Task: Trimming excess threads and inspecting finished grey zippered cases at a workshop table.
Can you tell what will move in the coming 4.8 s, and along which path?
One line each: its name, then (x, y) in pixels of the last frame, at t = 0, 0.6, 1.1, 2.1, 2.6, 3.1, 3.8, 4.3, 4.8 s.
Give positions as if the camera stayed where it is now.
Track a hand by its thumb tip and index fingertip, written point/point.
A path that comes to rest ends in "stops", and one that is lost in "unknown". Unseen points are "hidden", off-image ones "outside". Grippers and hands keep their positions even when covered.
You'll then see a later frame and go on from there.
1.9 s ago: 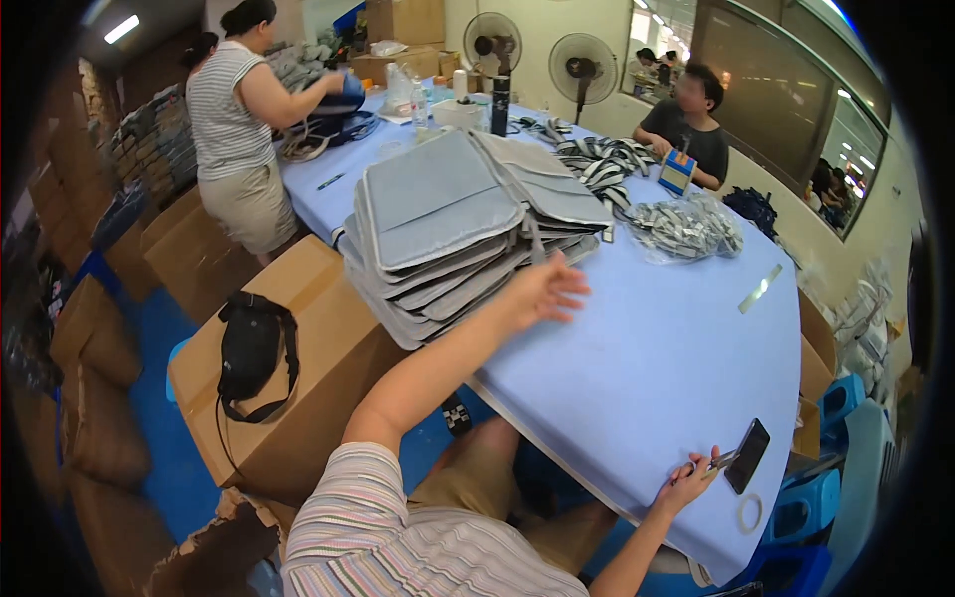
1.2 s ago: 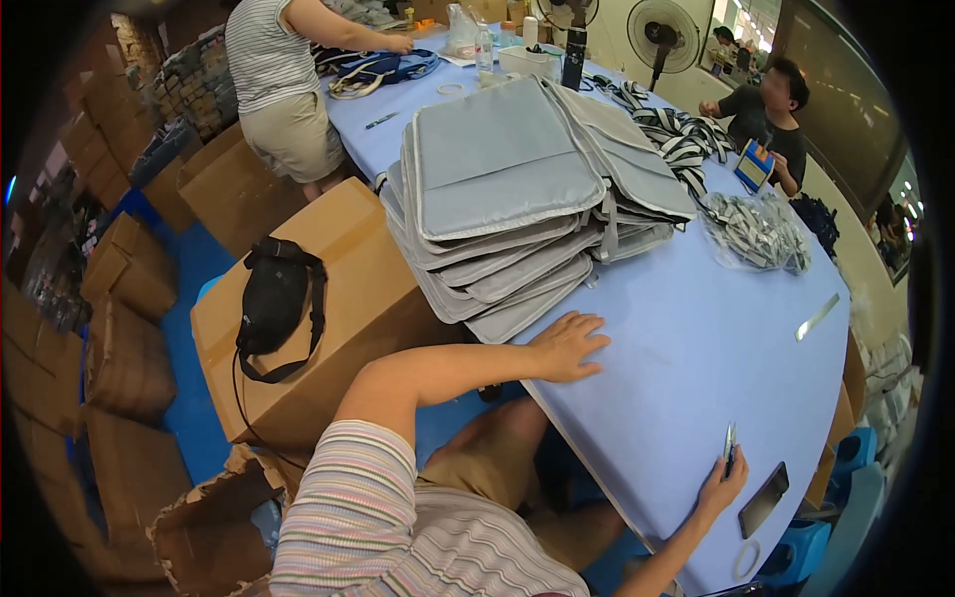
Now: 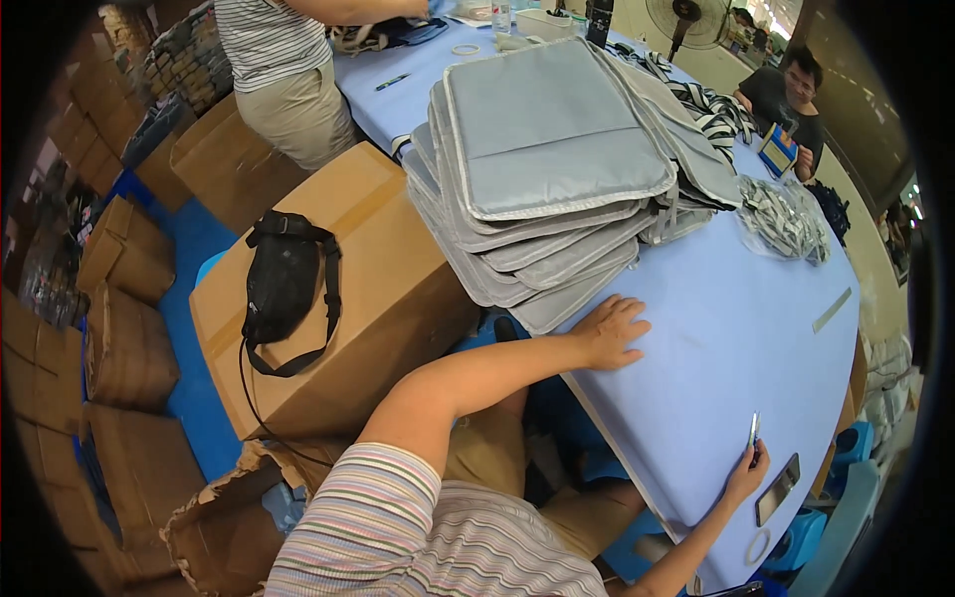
left hand: (638, 356)/(645, 328) (636, 346)/(645, 319) (630, 344)/(641, 318) (624, 331)/(638, 309) (623, 316)/(635, 296) (624, 313)/(636, 294) (634, 321)/(642, 295) (634, 346)/(642, 320) (635, 345)/(642, 319)
right hand: (752, 448)/(760, 441) (750, 444)/(759, 438) (751, 446)/(759, 439) (759, 445)/(762, 439) (771, 452)/(772, 437) (774, 447)/(771, 438) (773, 450)/(771, 442) (763, 465)/(763, 457) (765, 460)/(764, 454)

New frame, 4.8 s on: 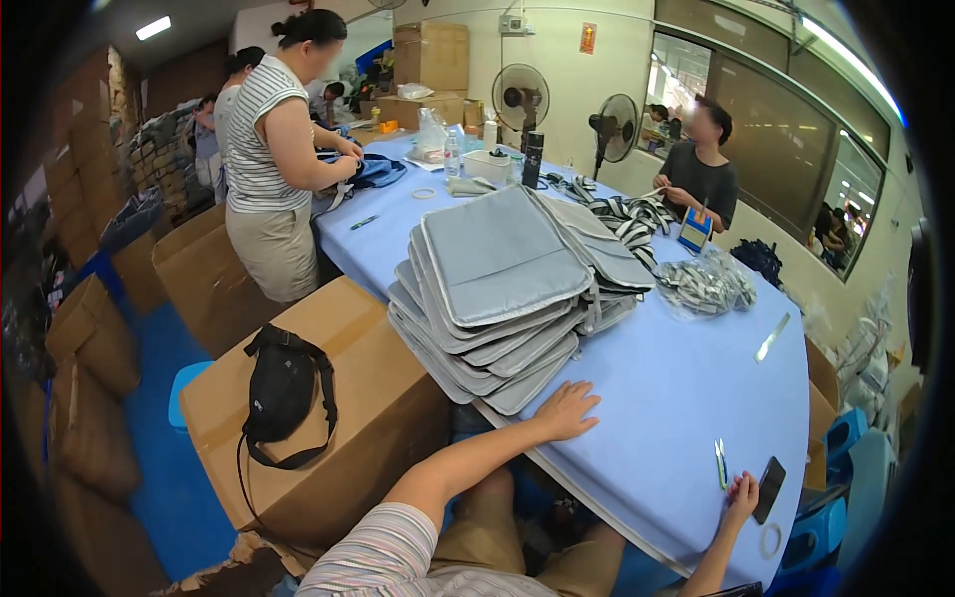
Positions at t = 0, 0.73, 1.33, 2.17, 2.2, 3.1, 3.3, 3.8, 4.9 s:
left hand: (594, 420)/(595, 398) (569, 396)/(578, 378) (703, 510)/(719, 502) outside outside outside outside outside outside/(726, 594)
right hand: (746, 477)/(743, 473) (755, 590)/(761, 584) outside outside outside outside outside outside outside

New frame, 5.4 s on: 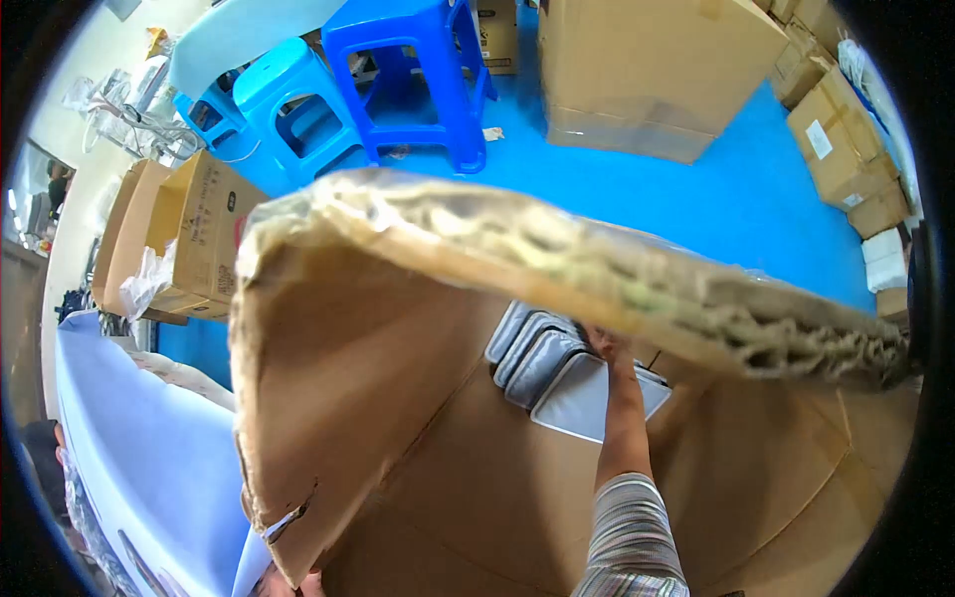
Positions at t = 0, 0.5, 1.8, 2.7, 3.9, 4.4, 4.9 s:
large open cardboard box: (567, 403) (596, 346) (576, 385) (683, 457) (579, 572) stops
small stack of grey zippered cases: (560, 366) (585, 385) (578, 394) (595, 379) (104, 558) outside outside
grey zippered case: (591, 400) (609, 411) (591, 418) (618, 437) hidden outside outside
left hand: (302, 565)/(288, 555) (308, 557)/(298, 543) (303, 559)/(294, 540) (371, 540)/(297, 476) unknown
right hand: (581, 331)/(599, 304) (611, 443)/(608, 378) (598, 446)/(598, 396) (616, 405)/(631, 344) unknown

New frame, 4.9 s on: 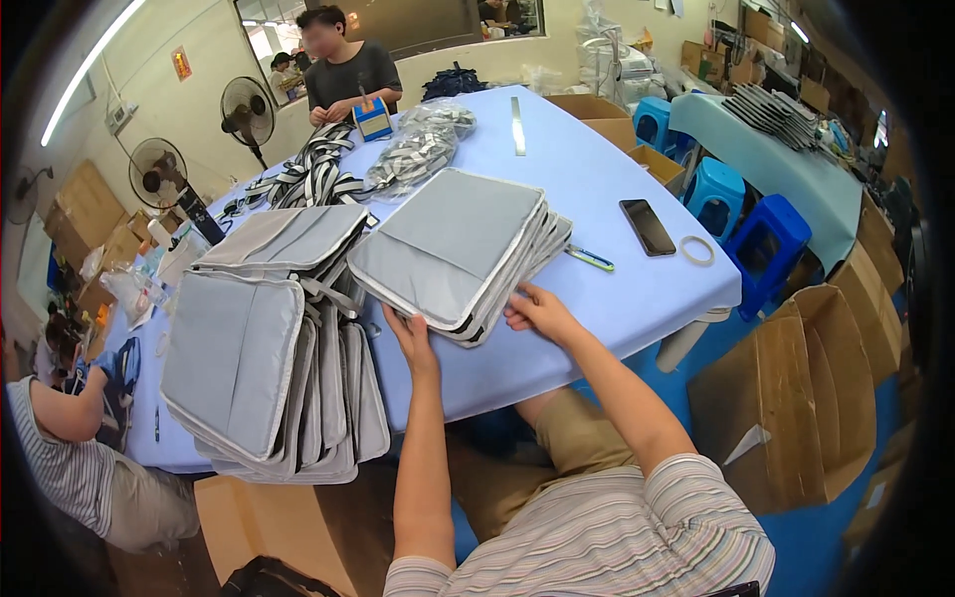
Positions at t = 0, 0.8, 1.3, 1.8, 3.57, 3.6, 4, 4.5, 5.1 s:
thread snips: (589, 258) (593, 258) (612, 201) (602, 247) (654, 246) (655, 246) (614, 248) (594, 266) (588, 272)
small stack of grey zippered cases: (458, 260) (474, 247) (479, 240) (496, 262) (512, 264) stops
grey zippered case: (448, 242) (465, 227) (469, 223) (487, 244) (504, 252) stops
left hand: (414, 314)/(384, 296) (401, 268)/(393, 260) (372, 283)/(383, 275) (388, 321)/(417, 307) (578, 255)/(575, 259) (576, 253)/(575, 257) (524, 260)/(526, 264) (517, 267)/(520, 272) (519, 268)/(521, 272)
right hand: (511, 295)/(515, 282) (599, 272)/(599, 265) (597, 211)/(590, 223) (595, 258)/(589, 271) (653, 250)/(648, 239) (656, 249)/(650, 237) (619, 262)/(622, 246) (590, 285)/(594, 269) (583, 289)/(584, 272)

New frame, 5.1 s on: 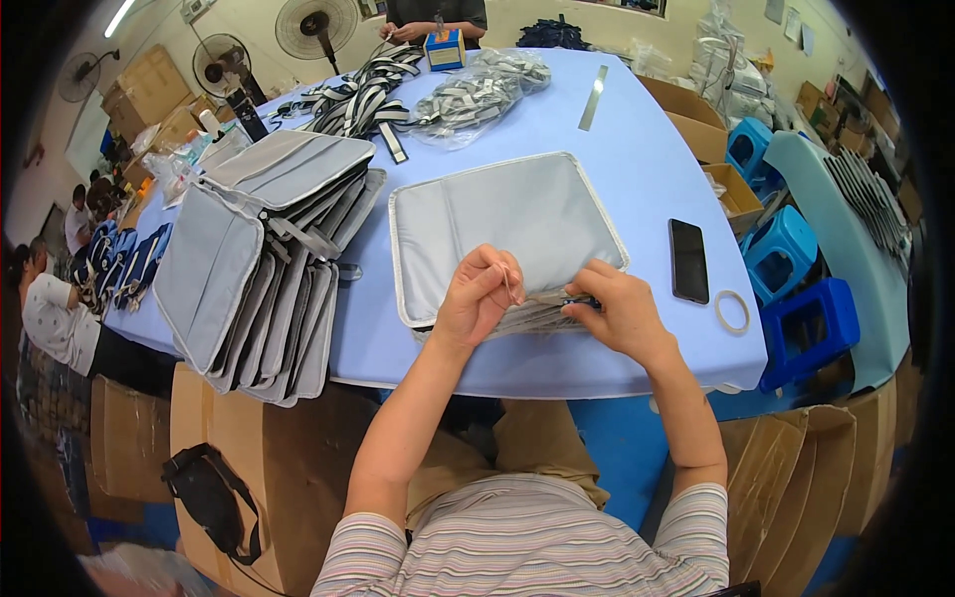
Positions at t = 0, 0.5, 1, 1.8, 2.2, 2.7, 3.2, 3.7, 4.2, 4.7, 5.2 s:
thread snips: (569, 300) (626, 286) (609, 286) (616, 289) (613, 283) (611, 282) (598, 286) (589, 287) (608, 297) (598, 302) (566, 307)
left hand: (494, 265)/(496, 270) (548, 289)/(548, 280) (553, 298)/(552, 286) (552, 277)/(548, 275) (553, 278)/(546, 276) (552, 280)/(544, 278) (551, 280)/(544, 278) (553, 280)/(545, 278) (556, 283)/(543, 282) (554, 281)/(540, 279) (519, 296)/(530, 277)
right hand: (572, 309)/(579, 290) (627, 296)/(637, 278) (616, 300)/(627, 283) (627, 299)/(632, 283) (619, 296)/(620, 281) (620, 294)/(619, 280) (610, 298)/(612, 283) (604, 299)/(608, 284) (616, 309)/(625, 295) (610, 314)/(617, 300) (582, 319)/(588, 303)

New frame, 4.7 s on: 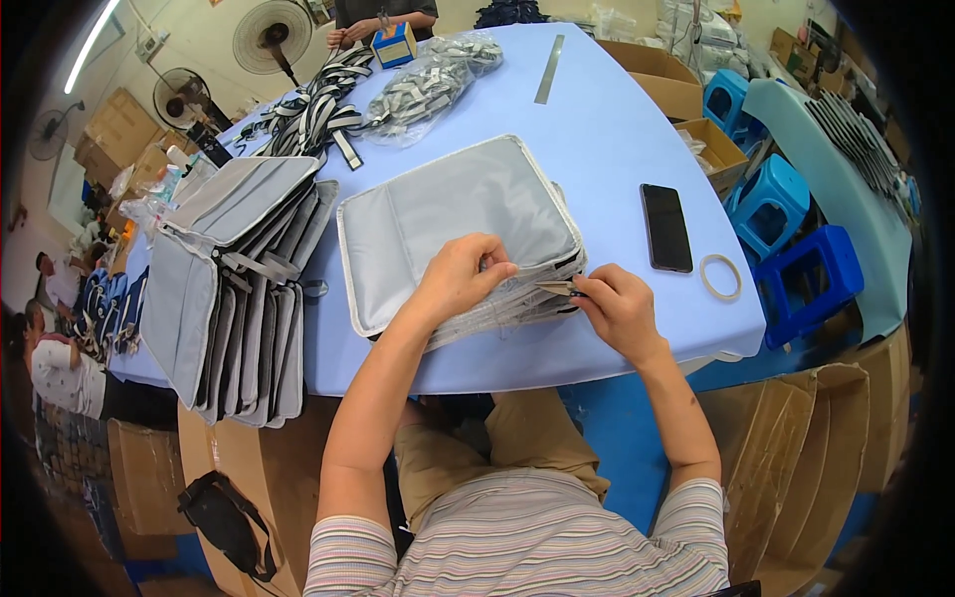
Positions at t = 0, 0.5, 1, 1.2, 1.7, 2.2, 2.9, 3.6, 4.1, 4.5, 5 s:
thread snips: (563, 288) (526, 298) (510, 305) (516, 321) (537, 383) (547, 316) (573, 288) (559, 287) (650, 270) (685, 267) (652, 232)
grey zippered case: (458, 225) (456, 221) (452, 223) (452, 224) (453, 223) (455, 224) (453, 226) (455, 222) (382, 174) (483, 214) (494, 234)
left hand: (511, 271)/(497, 271) (473, 294)/(483, 272) (471, 291)/(484, 271) (471, 291)/(483, 273) (472, 290)/(479, 275) (468, 290)/(476, 278) (488, 283)/(479, 274) (487, 284)/(480, 275) (416, 167)/(400, 166) (461, 263)/(463, 263) (428, 314)/(417, 298)
right hand: (579, 299)/(582, 283) (546, 309)/(548, 292) (529, 313)/(530, 296) (530, 328)/(531, 309) (534, 372)/(516, 349) (538, 324)/(539, 291) (572, 297)/(584, 282) (567, 296)/(579, 282) (645, 283)/(652, 272) (682, 270)/(681, 253) (649, 251)/(652, 242)

